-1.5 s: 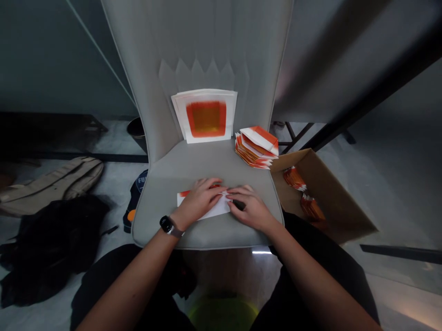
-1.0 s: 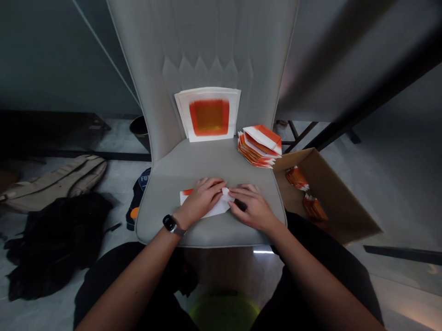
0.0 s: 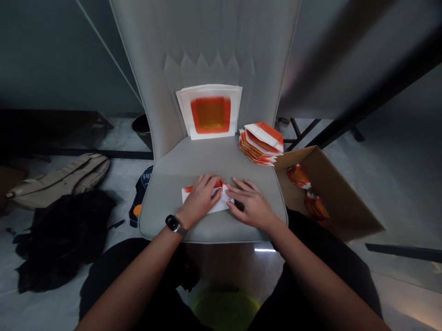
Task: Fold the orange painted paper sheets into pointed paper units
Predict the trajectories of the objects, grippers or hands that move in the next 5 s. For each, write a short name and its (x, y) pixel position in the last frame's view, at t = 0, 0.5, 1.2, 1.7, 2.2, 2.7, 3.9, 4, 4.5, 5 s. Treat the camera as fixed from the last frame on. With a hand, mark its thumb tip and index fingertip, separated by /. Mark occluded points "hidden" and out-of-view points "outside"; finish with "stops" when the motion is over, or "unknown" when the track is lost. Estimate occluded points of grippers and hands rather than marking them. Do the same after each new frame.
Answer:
left hand: (220, 190)/(225, 182) (220, 193)/(228, 185) (219, 192)/(224, 180) (218, 192)/(223, 180) (220, 193)/(226, 184) (220, 197)/(230, 188) (227, 197)/(229, 188) (227, 197)/(228, 188) (214, 191)/(218, 182) (188, 197)/(185, 188)
right hand: (229, 204)/(222, 193) (230, 204)/(223, 194) (232, 201)/(223, 190) (231, 202)/(223, 192) (229, 204)/(223, 192) (237, 211)/(233, 197) (232, 215)/(227, 196) (231, 215)/(227, 196) (232, 203)/(229, 202) (227, 190)/(228, 185)

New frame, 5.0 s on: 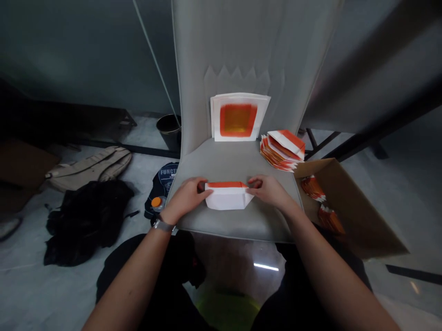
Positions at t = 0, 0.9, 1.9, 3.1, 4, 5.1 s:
orange and white folded paper sheet: (227, 196) (231, 198) (242, 210) stops
left hand: (212, 191)/(209, 183) (218, 188)/(217, 187) (236, 206)/(238, 193) (231, 203)/(239, 190) (236, 207)/(241, 192) (232, 196)/(230, 194)
right hand: (248, 189)/(248, 185) (238, 184)/(237, 178) (242, 190)/(235, 187) (249, 201)/(234, 191) (249, 192)/(241, 192) (242, 191)/(240, 190)

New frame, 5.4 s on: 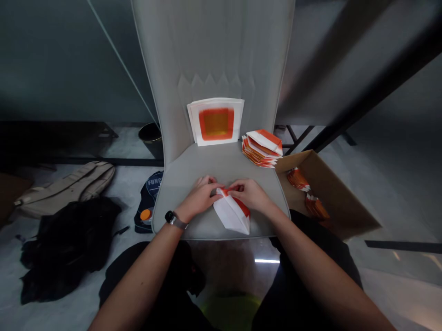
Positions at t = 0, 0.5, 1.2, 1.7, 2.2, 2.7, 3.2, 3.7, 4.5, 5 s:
orange and white folded paper sheet: (231, 211) (240, 204) (239, 197) (236, 194) (235, 194) (236, 190) (234, 193) (233, 193) (231, 198) (238, 197)
left hand: (221, 195)/(225, 187) (222, 198)/(222, 190) (221, 193)/(221, 190) (218, 195)/(224, 197) (221, 197)/(224, 197) (219, 190)/(221, 184) (219, 198)/(219, 194) (216, 189)/(219, 184) (218, 198)/(218, 189) (222, 190)/(221, 189)
right hand: (232, 192)/(230, 192) (263, 217)/(263, 217) (266, 208)/(262, 202) (314, 206)/(308, 205) unknown

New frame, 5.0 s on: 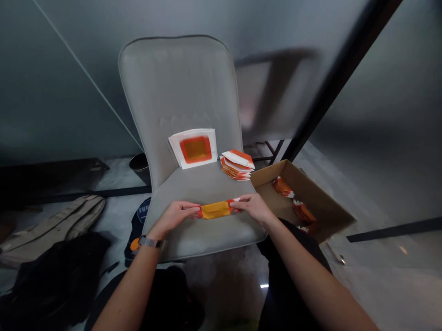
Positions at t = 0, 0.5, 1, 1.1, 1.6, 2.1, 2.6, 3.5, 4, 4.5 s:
orange and white folded paper sheet: (216, 210) (268, 170) (275, 165) (270, 165) (264, 154) (246, 160) (266, 142) (245, 151) (239, 165) (235, 161)
left hand: (201, 206)/(202, 205) (230, 159)/(231, 156) (227, 159)/(229, 159) (229, 161)/(232, 159) (223, 164)/(230, 160) (222, 165)/(230, 160) (220, 163)/(225, 161) (225, 165)/(218, 147) (224, 170)/(231, 158) (224, 167)/(229, 159)
right hand: (230, 202)/(230, 202) (264, 171)/(265, 172) (271, 165)/(275, 165) (266, 164)/(269, 164) (263, 153)/(268, 152) (247, 159)/(246, 160) (263, 142)/(270, 140) (244, 151)/(255, 145) (247, 168)/(248, 161) (246, 160)/(241, 158)

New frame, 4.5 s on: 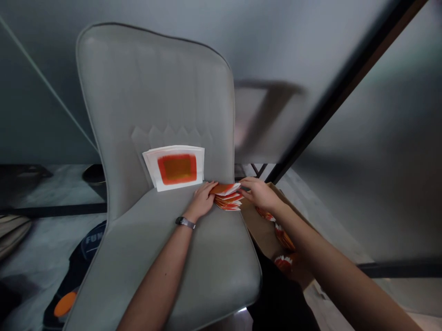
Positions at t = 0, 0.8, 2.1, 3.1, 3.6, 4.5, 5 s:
stack of folded orange paper units: (228, 199) (228, 199) (222, 198) (215, 207) (213, 223) (209, 232) (209, 233)
right hand: (240, 190)/(234, 187) (236, 199)/(232, 198) (230, 211)/(226, 207) (219, 219)/(216, 206) (220, 226)/(224, 211) (214, 217)/(216, 211) (217, 216)/(219, 215)

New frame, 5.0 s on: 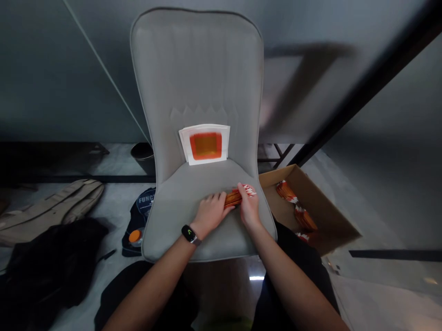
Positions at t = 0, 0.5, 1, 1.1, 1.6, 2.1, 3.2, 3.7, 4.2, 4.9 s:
stack of folded orange paper units: (232, 198) (234, 201) (234, 199) (235, 199) (233, 200) (234, 207) (210, 210) (207, 214) (212, 214) (211, 213)
left hand: (234, 207)/(226, 201) (238, 213)/(227, 203) (236, 211)/(227, 205) (237, 212)/(228, 205) (235, 200)/(235, 213) (228, 207)/(224, 202) (191, 196)/(200, 195) unknown
right hand: (240, 184)/(241, 185) (243, 183)/(238, 184) (243, 184)/(236, 191) (243, 183)/(238, 190) (238, 182)/(238, 177) (234, 195)/(230, 193) (215, 222)/(220, 214) (211, 228)/(211, 203) (216, 234)/(222, 201) (216, 225)/(226, 211)

